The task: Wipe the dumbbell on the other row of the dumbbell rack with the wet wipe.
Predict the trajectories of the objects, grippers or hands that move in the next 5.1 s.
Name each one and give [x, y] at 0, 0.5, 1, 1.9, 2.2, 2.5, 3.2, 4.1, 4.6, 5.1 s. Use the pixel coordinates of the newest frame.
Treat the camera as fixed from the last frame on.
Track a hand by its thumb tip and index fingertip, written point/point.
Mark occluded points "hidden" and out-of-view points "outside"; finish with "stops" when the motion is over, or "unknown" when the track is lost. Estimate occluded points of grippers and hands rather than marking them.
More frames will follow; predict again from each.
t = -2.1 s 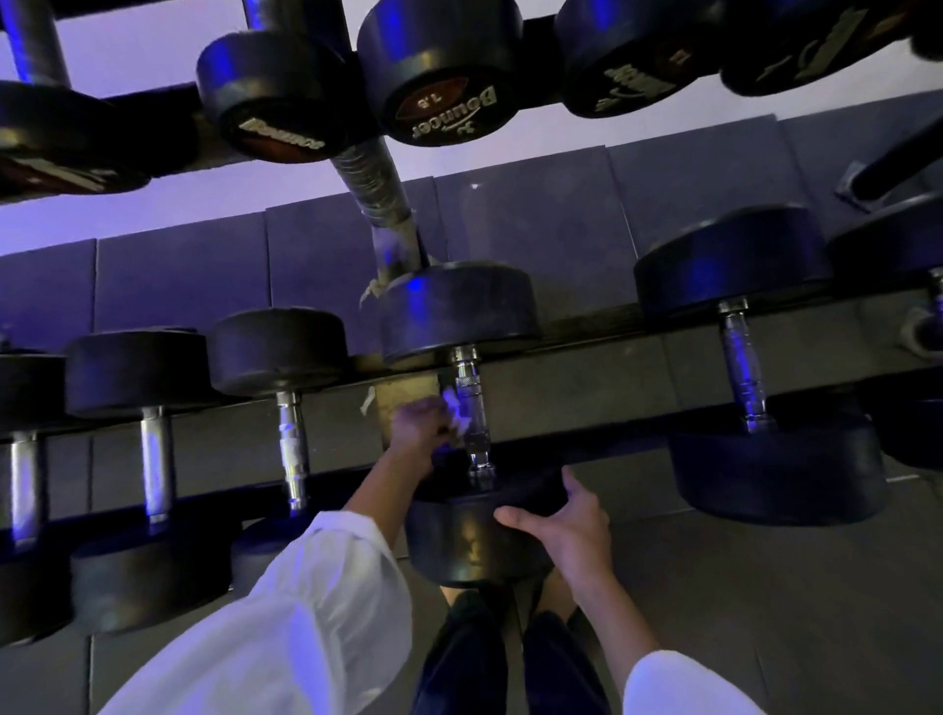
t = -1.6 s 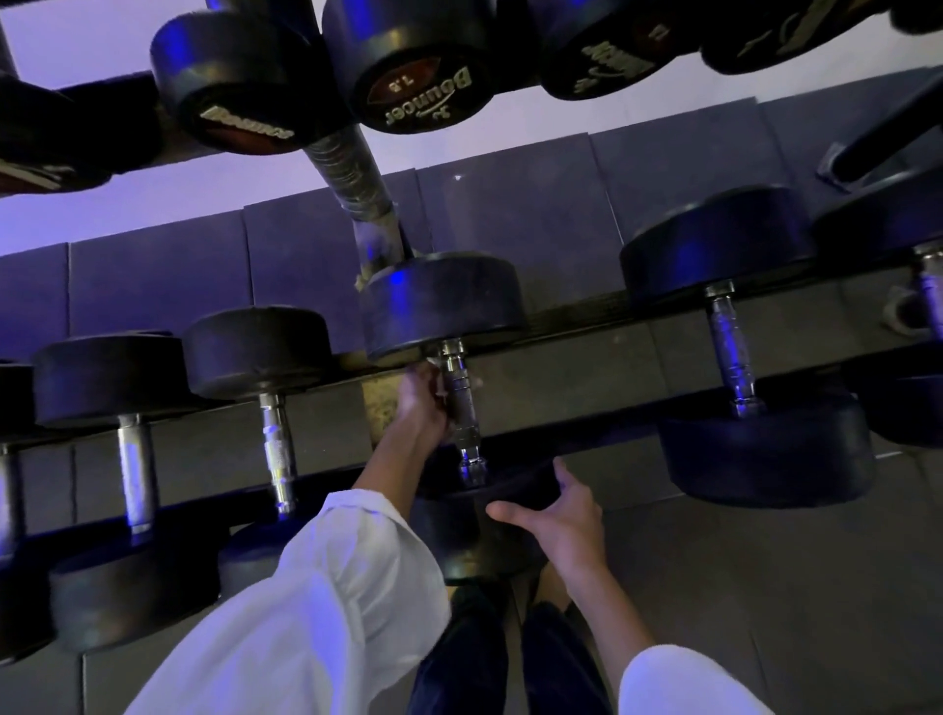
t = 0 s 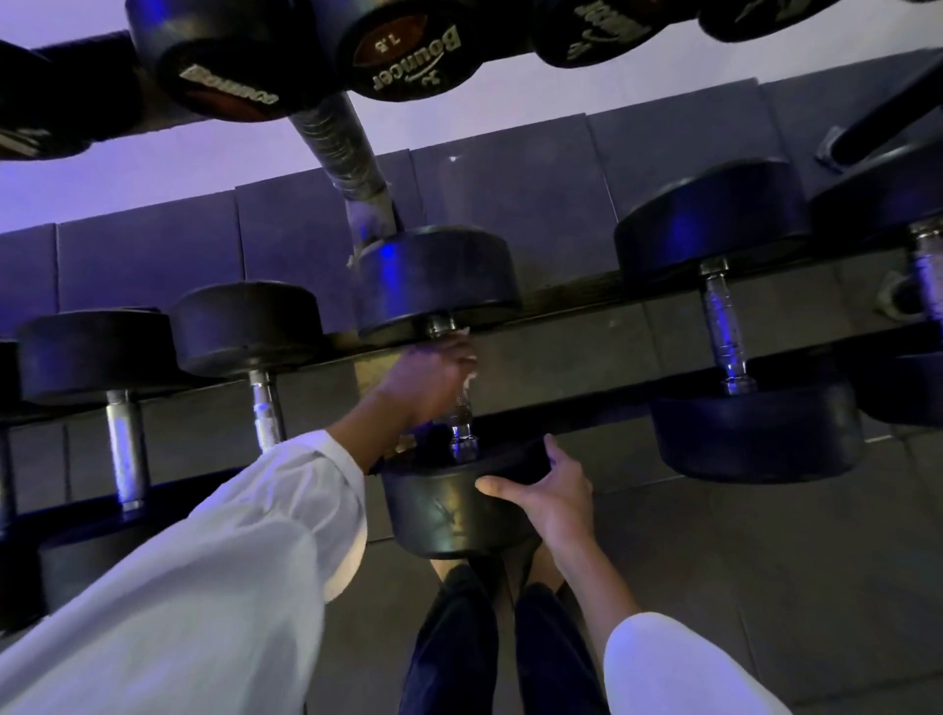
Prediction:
crumpled white wet wipe: [467, 385] [472, 389] [434, 394] [432, 363] [431, 410] [473, 422] hidden [441, 435] [434, 341] [446, 341]
left hand: [459, 373]/[472, 366] [469, 428]/[470, 430] [442, 375]/[449, 364] [433, 346]/[445, 350] [430, 406]/[429, 399] [467, 429]/[467, 426] [476, 420]/[489, 420] [434, 435]/[441, 428] [427, 354]/[425, 348] [426, 349]/[435, 347]

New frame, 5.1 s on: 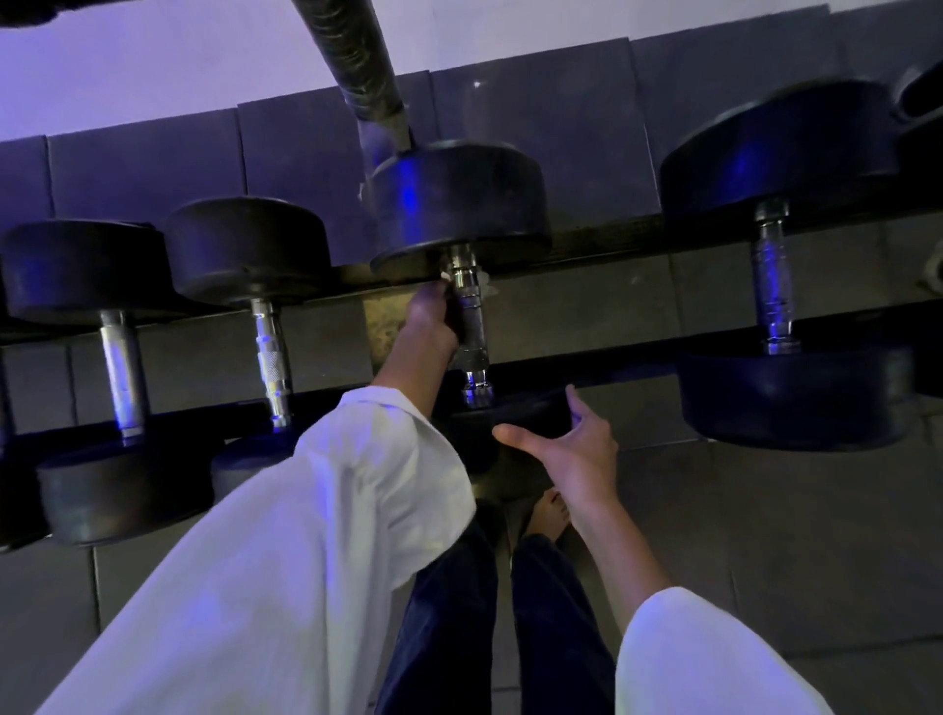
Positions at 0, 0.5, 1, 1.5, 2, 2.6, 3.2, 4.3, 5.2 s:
crumpled white wet wipe: [466, 280] [488, 281] [444, 278] [473, 318] [720, 318] outside outside [810, 238] [764, 246]
left hand: [442, 288]/[453, 285] [483, 312]/[494, 287] [449, 291]/[453, 282] [481, 327]/[477, 309] [741, 321]/[741, 321] outside outside [801, 241]/[810, 228] [750, 223]/[787, 233]
right hand: [495, 427]/[566, 379] [495, 426]/[566, 380] [496, 428]/[568, 380] [514, 427]/[548, 412] [896, 385]/[851, 408] outside outside [885, 362]/[893, 338] [893, 366]/[897, 336]

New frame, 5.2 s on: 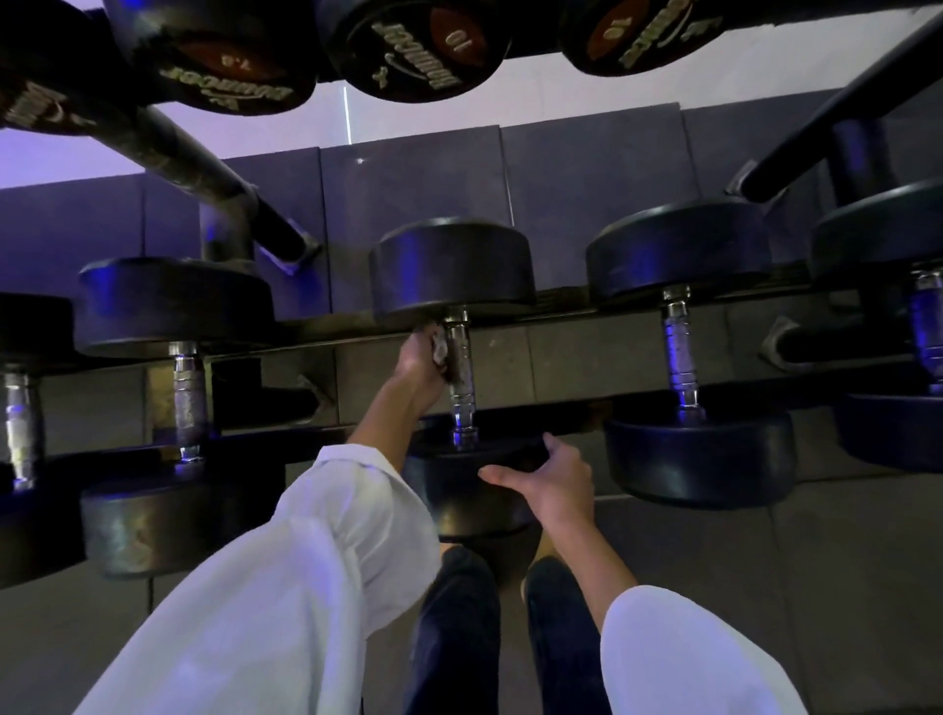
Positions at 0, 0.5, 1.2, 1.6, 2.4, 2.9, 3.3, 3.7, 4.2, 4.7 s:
crumpled white wet wipe: [439, 346] [442, 386] [460, 351] [469, 355] [478, 360] [445, 363] [476, 391] [479, 398] [463, 417] [475, 416]
left hand: [436, 324]/[449, 338] [437, 361]/[470, 377] [448, 345]/[450, 336] [473, 371]/[470, 363] [474, 363]/[478, 367] [442, 369]/[443, 359] [446, 363]/[474, 381] [446, 375]/[478, 393] [455, 430]/[461, 422] [466, 420]/[481, 415]

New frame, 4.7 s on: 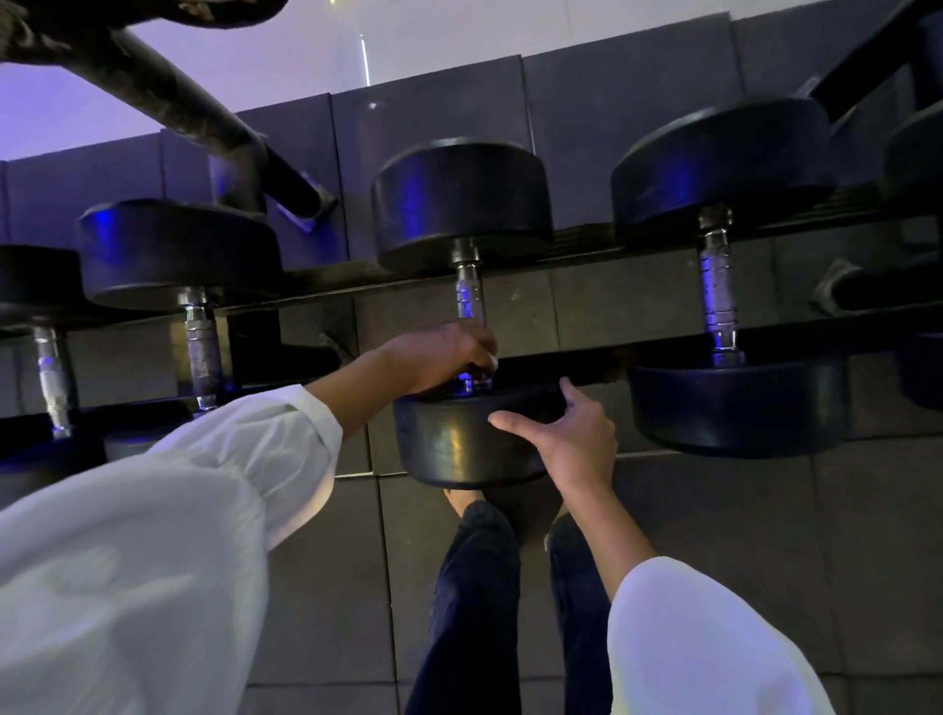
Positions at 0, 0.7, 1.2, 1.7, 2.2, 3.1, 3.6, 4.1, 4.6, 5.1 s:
crumpled white wet wipe: [491, 363] [487, 375] [475, 377] [451, 285] [451, 281] [483, 274] [448, 283] [449, 282] [435, 333] [569, 340]
left hand: [481, 367]/[497, 363] [477, 375]/[503, 370] [457, 374]/[470, 377] [442, 291]/[443, 274] [448, 288]/[447, 276] [475, 293]/[485, 274] [453, 285]/[465, 278] [452, 286]/[454, 283] [439, 326]/[444, 317] [570, 339]/[569, 325]
right hand: [491, 409]/[565, 369] [493, 411]/[566, 370] [495, 411]/[566, 372] [492, 414]/[565, 374] [493, 415]/[565, 372] [493, 415]/[566, 374] [489, 414]/[565, 370] [493, 417]/[565, 376] [522, 406]/[542, 397] [692, 402]/[672, 394]

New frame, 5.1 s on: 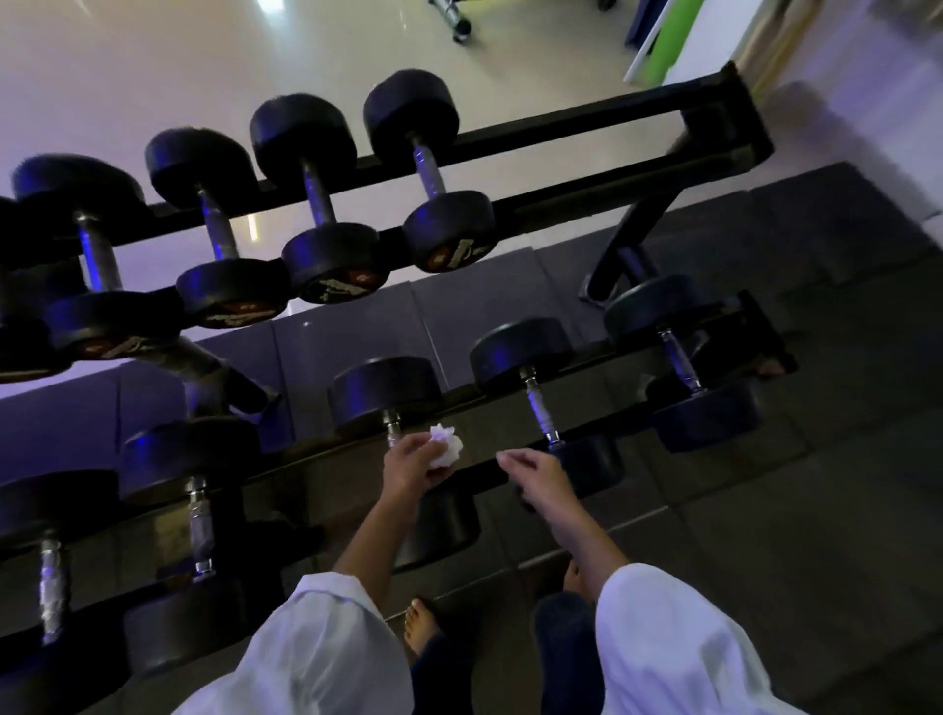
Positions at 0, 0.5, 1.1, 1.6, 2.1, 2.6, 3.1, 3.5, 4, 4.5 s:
crumpled white wet wipe: [445, 445] [549, 403] [539, 394] [524, 390] [518, 385] [528, 405] [561, 414] [551, 410] [539, 405] [527, 400]
left hand: [445, 445]/[444, 438] [548, 408]/[541, 401] [545, 404]/[538, 393] [523, 403]/[525, 392] [517, 388]/[526, 384] [528, 410]/[540, 407] [563, 423]/[561, 418] [553, 425]/[547, 429] [542, 397]/[544, 392] [529, 404]/[529, 396]
right hand: [497, 459]/[495, 460] [598, 412]/[599, 413] [579, 449]/[598, 423] stops

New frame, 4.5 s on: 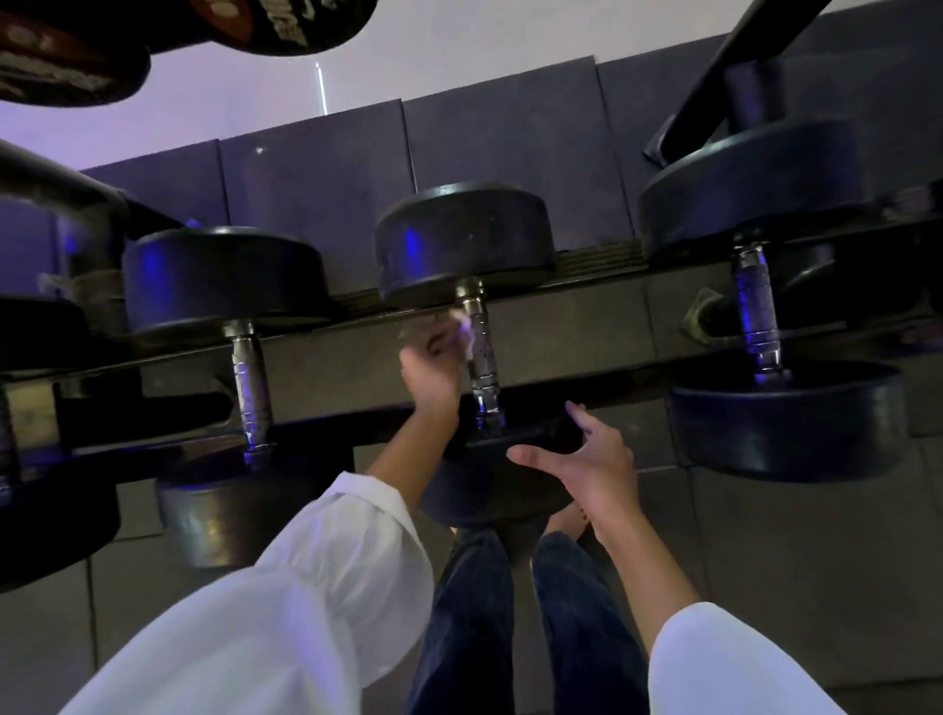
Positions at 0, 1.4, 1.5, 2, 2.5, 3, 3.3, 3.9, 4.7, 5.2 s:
crumpled white wet wipe: [461, 333] [510, 410] [508, 409] [484, 402] [456, 306] [451, 308] [448, 306] [501, 297] [454, 305] [436, 393]
left hand: [463, 340]/[465, 328] [505, 394]/[523, 393] [500, 396]/[518, 394] [477, 405]/[489, 394] [453, 311]/[449, 304] [445, 328]/[445, 316] [455, 318]/[448, 309] [492, 331]/[505, 298] [455, 317]/[468, 306] [437, 388]/[439, 385]
right hand: [507, 444]/[565, 390] [509, 442]/[566, 392] [509, 442]/[566, 392] [509, 443]/[566, 393] [508, 443]/[566, 392] [509, 445]/[563, 391] [507, 445]/[563, 390] [506, 443]/[565, 392] [508, 448]/[565, 392] [519, 435]/[533, 433]

